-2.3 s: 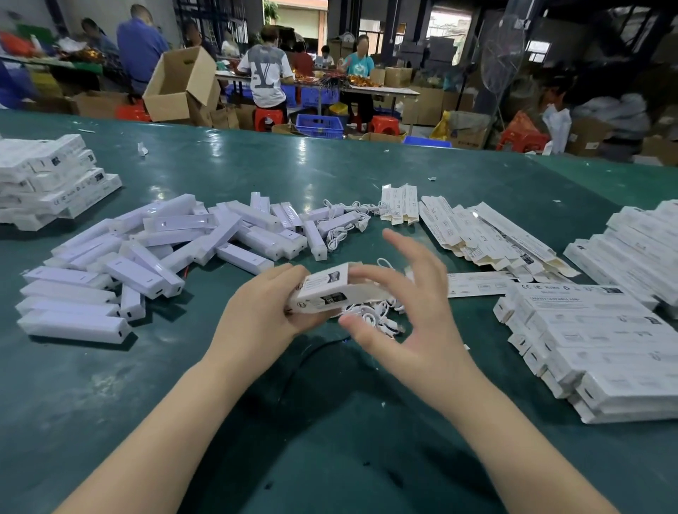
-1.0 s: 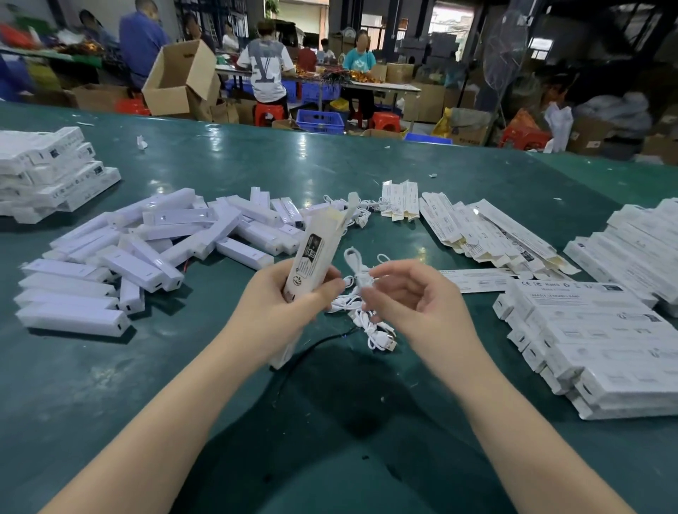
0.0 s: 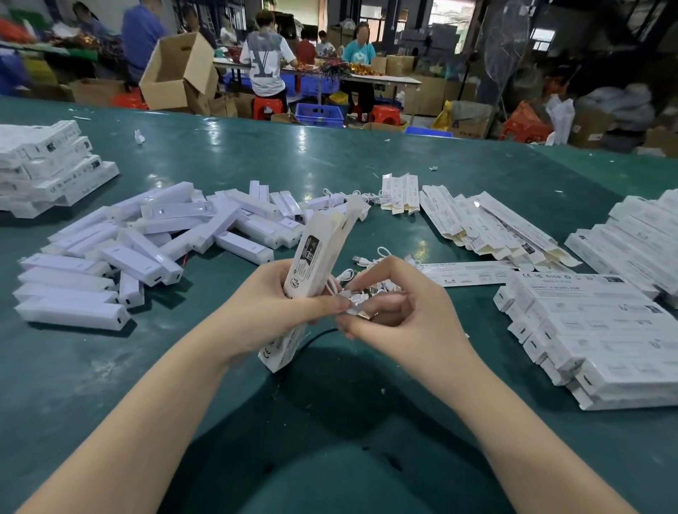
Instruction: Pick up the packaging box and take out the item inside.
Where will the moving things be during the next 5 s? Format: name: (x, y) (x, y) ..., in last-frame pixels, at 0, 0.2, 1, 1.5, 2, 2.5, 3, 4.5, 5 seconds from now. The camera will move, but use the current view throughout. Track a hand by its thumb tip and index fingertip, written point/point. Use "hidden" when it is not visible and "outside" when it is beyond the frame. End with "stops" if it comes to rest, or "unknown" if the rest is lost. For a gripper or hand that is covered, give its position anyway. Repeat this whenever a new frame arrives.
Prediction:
coiled white USB cable: (352, 300) (350, 302) (352, 287) (383, 266) (371, 286) (366, 276) hidden hidden hidden
left hand: (350, 305)/(339, 302) (355, 314)/(348, 299) (344, 295)/(346, 259) (311, 299)/(303, 283) (306, 306)/(309, 286) (311, 305)/(309, 288) (315, 305)/(310, 290) (313, 299)/(305, 289) (317, 297)/(308, 284)
right hand: (337, 320)/(353, 295) (338, 336)/(327, 281) (348, 305)/(354, 287) (387, 270)/(387, 258) (373, 283)/(368, 274) (366, 281)/(373, 272) (366, 278)/(355, 274) (338, 306)/(346, 255) (365, 271)/(364, 247)

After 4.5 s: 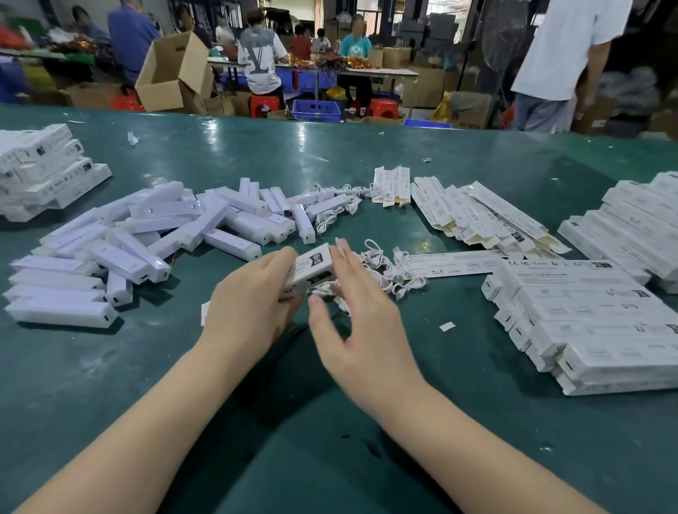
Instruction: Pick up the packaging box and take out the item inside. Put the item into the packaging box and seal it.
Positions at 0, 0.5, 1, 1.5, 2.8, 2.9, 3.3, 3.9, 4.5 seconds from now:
white printed packaging box: (291, 276) (292, 277) (293, 280) (288, 281) (528, 257) (529, 258) (562, 262) stops
white printed packaging box: (456, 263) (456, 263) (456, 263) (456, 263) (456, 263) (456, 263) (456, 263) (456, 263) (410, 224)
left hand: (294, 292)/(285, 281) (298, 289)/(289, 276) (298, 289)/(291, 278) (294, 285)/(289, 279) (346, 305)/(354, 262) (344, 304)/(355, 268) (333, 298)/(346, 285) (315, 290)/(329, 293) (315, 291)/(329, 293)
right hand: (313, 297)/(323, 246) (341, 261)/(339, 238) (352, 259)/(340, 240) (345, 261)/(335, 238) (451, 233)/(460, 232) (454, 236)/(463, 237) (490, 233)/(473, 236) (432, 270)/(409, 228) (410, 227)/(398, 224)

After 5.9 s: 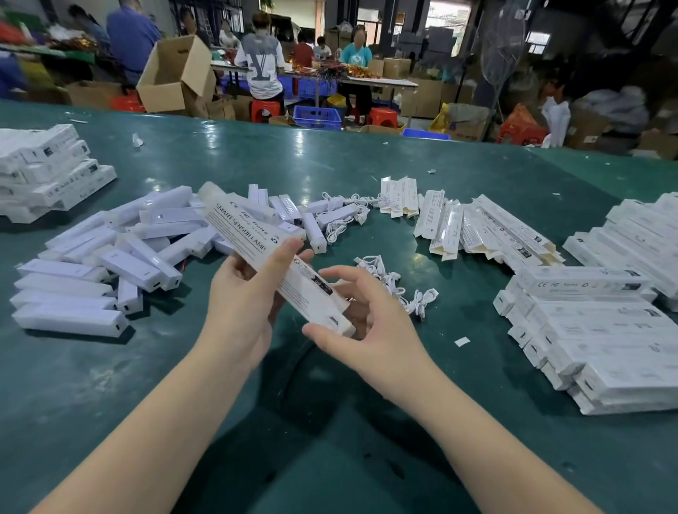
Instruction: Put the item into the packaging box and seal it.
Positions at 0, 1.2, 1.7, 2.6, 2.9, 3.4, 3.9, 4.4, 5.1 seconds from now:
white printed packaging box: (275, 260) (268, 295) (268, 292) (283, 302) (217, 288) (192, 289) (230, 233) (263, 286) (246, 291)
white LED lamp bar: (228, 247) (228, 247) (228, 247) (228, 247) (228, 247) (242, 251) (363, 224) (384, 245) (359, 268)
left hand: (297, 241)/(289, 237) (270, 266)/(257, 265) (264, 258)/(253, 264) (297, 256)/(290, 255) (230, 249)/(222, 256) (224, 257)/(214, 269) (280, 252)/(262, 260) (282, 283)/(286, 265) (282, 280)/(283, 271)
right hand: (303, 330)/(312, 277) (317, 313)/(316, 312) (320, 303)/(323, 307) (276, 390)/(295, 279) (301, 315)/(296, 295) (259, 264)/(250, 255) (404, 220)/(388, 213) (419, 230)/(412, 236) (389, 242)/(384, 253)

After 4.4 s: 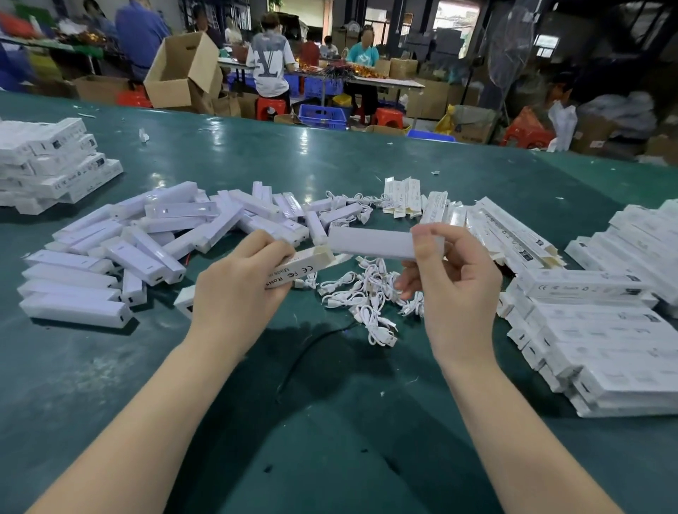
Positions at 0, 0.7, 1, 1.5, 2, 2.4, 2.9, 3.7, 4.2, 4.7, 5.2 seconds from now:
white printed packaging box: (265, 278) (245, 279) (245, 281) (263, 281) (267, 268) (254, 253) (310, 283) (297, 287) (302, 275) (297, 293) (300, 290)
white LED lamp bar: (383, 243) (359, 265) (357, 268) (335, 266) hidden hidden hidden hidden hidden hidden hidden
coiled white USB cable: hidden (381, 331) (381, 331) (381, 331) (381, 331) (378, 327) (355, 300) (351, 286) (404, 233) (374, 274) hidden
left hand: (283, 279)/(288, 262) (284, 276)/(285, 267) (284, 282)/(287, 271) (298, 284)/(285, 272) (285, 259)/(267, 273) (282, 233)/(266, 236) (354, 288)/(352, 285) (337, 287)/(339, 281) (312, 276)/(290, 291) (308, 297)/(316, 281) (307, 293)/(308, 283)
right hand: (419, 229)/(412, 235) (389, 240)/(384, 251) (385, 242)/(384, 254) (356, 260)/(353, 267) (380, 274)/(363, 262) (364, 332)/(374, 323) (351, 275)/(347, 278) (339, 309)/(336, 254) (399, 245)/(406, 217) (363, 282)/(371, 269) (368, 266)/(365, 270)

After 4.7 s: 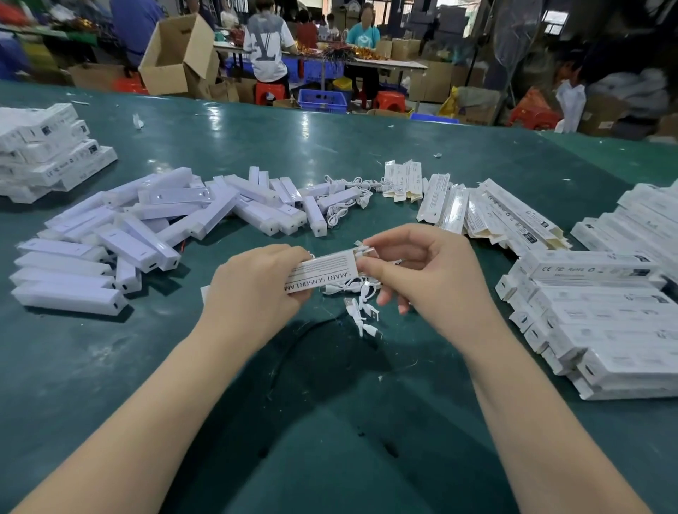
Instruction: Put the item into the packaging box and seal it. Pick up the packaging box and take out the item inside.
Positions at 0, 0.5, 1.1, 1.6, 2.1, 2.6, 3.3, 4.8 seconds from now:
white printed packaging box: (291, 278) (293, 275) (292, 273) (289, 265) (299, 271) (304, 274) (313, 266) (595, 287)
left hand: (303, 282)/(310, 266) (301, 278)/(303, 268) (312, 272)/(297, 285) (297, 269)/(284, 275) (310, 275)/(305, 272) (315, 279)/(308, 281) (329, 276)/(308, 272) (337, 293)/(354, 271)
right hand: (358, 264)/(365, 251) (362, 248)/(359, 252) (350, 249)/(343, 237) (326, 269)/(316, 222) (350, 245)/(344, 224) (355, 245)/(347, 222) (347, 245)/(338, 209) (498, 274)/(508, 257)

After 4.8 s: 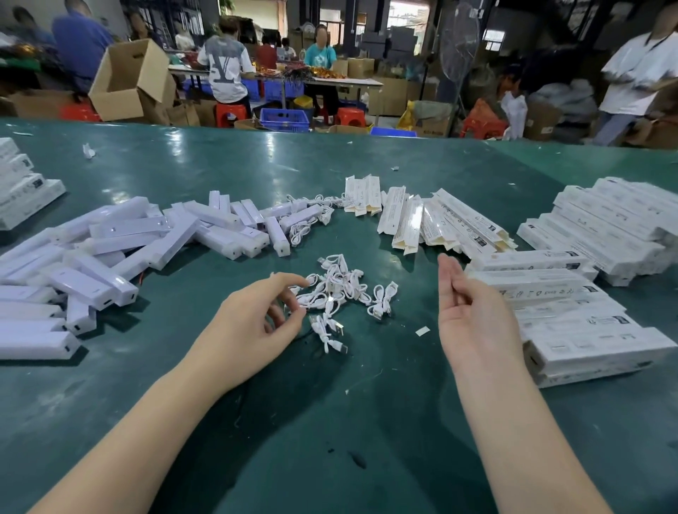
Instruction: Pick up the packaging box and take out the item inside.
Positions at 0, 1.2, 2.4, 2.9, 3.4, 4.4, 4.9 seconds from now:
white printed packaging box: (409, 224) (421, 204) (235, 266) (234, 266) (235, 267) (246, 271) (241, 270)
left hand: (300, 312)/(314, 290) (290, 306)/(299, 308) (255, 249)/(283, 268) (262, 257)/(286, 273) (262, 257)/(278, 265) (268, 260)/(287, 272) (269, 256)/(285, 270)
right hand: (448, 280)/(455, 264) (415, 227)/(416, 208) (272, 315)/(282, 321) (276, 309)/(289, 321) (294, 297)/(296, 297) (279, 305)/(296, 291) (300, 291)/(301, 288)

